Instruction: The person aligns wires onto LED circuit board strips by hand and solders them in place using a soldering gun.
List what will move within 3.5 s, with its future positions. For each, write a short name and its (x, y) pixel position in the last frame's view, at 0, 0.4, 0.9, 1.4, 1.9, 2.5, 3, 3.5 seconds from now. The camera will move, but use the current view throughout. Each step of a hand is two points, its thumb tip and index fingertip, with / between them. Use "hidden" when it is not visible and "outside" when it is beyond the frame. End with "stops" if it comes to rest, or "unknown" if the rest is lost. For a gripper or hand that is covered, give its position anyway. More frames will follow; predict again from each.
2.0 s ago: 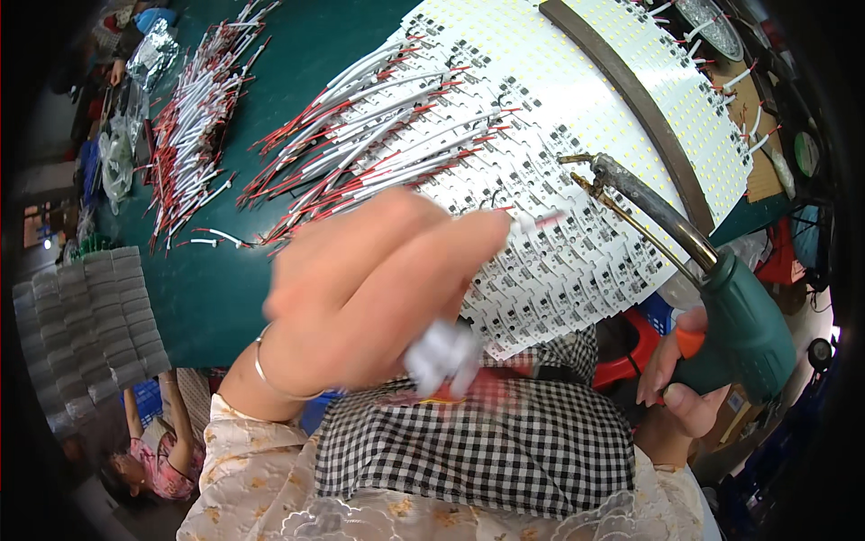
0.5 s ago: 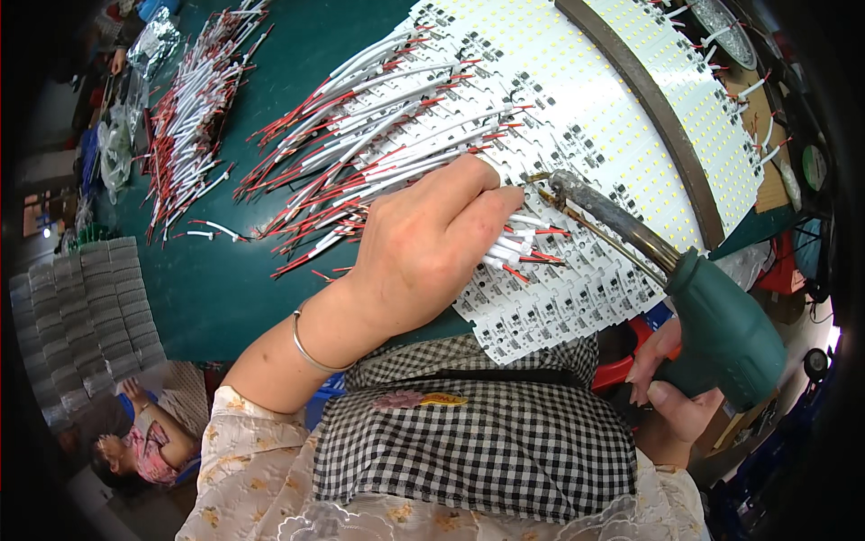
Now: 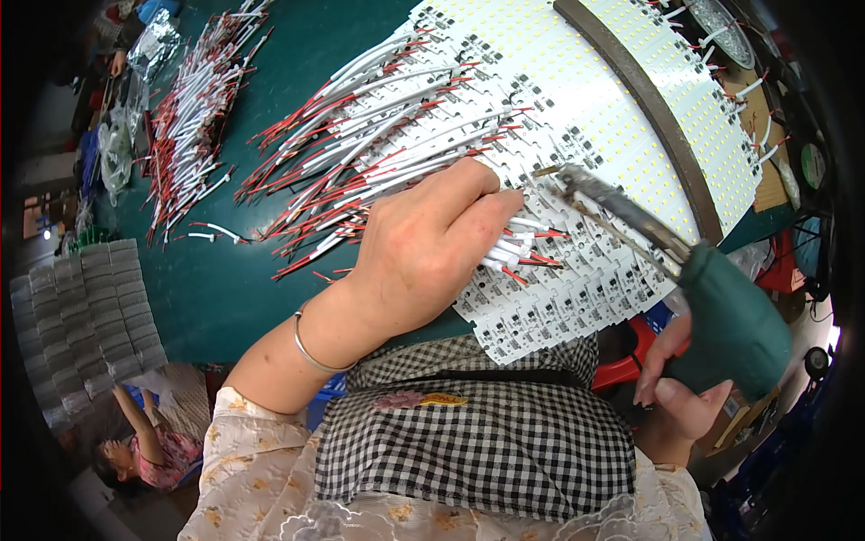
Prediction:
green soldering gun: (715, 287) (727, 307) (707, 321) (712, 326) (744, 306) (736, 302) (729, 296) (713, 293)
bunch of white wires with red tips: (506, 245) (501, 239) (503, 245) (507, 250) (484, 228) (494, 248) (507, 264) (500, 245)
left hand: (479, 227)/(513, 197) (476, 223)/(509, 191) (478, 229)/(519, 204) (491, 223)/(515, 209) (471, 212)/(510, 181) (443, 221)/(513, 180) (470, 233)/(532, 182) (474, 228)/(523, 183)
right hand: (662, 383)/(678, 307) (674, 404)/(685, 318) (656, 402)/(674, 330) (656, 401)/(680, 335) (690, 399)/(706, 317) (680, 394)/(696, 311) (671, 390)/(690, 313) (663, 382)/(677, 311)

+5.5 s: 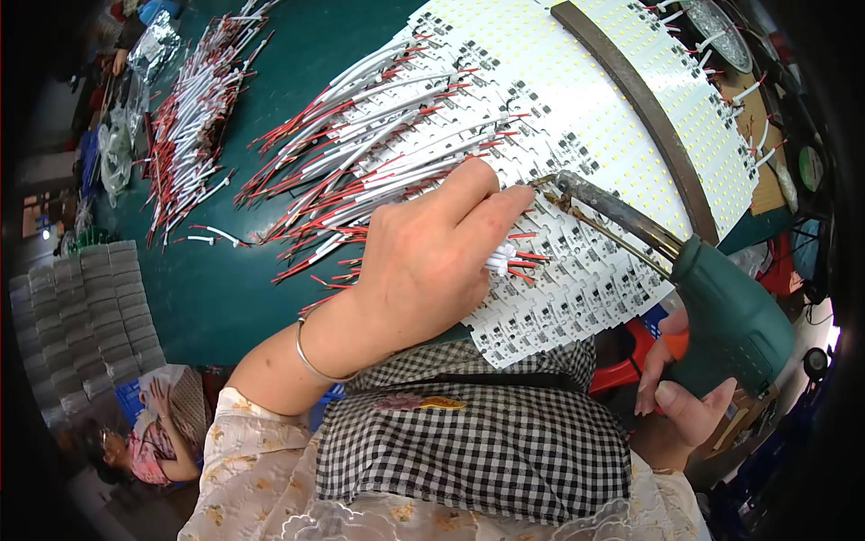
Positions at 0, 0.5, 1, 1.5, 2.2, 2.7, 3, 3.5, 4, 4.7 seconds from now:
green soldering gun: (708, 280) (712, 282) (707, 278) (734, 282) (724, 316) (701, 318) (725, 318) (707, 304) (714, 293) (716, 290)
bunch of white wires with red tips: (499, 258) (483, 238) (488, 246) (473, 230) (475, 225) (490, 252) (491, 254) (492, 258) (497, 263) (501, 263)
right hand: (667, 381)/(679, 311) (671, 380)/(683, 310) (668, 377)/(679, 313) (686, 393)/(688, 323) (671, 401)/(688, 346) (644, 404)/(664, 338) (657, 405)/(678, 337) (650, 391)/(669, 326) (648, 386)/(670, 317) (659, 378)/(674, 313)

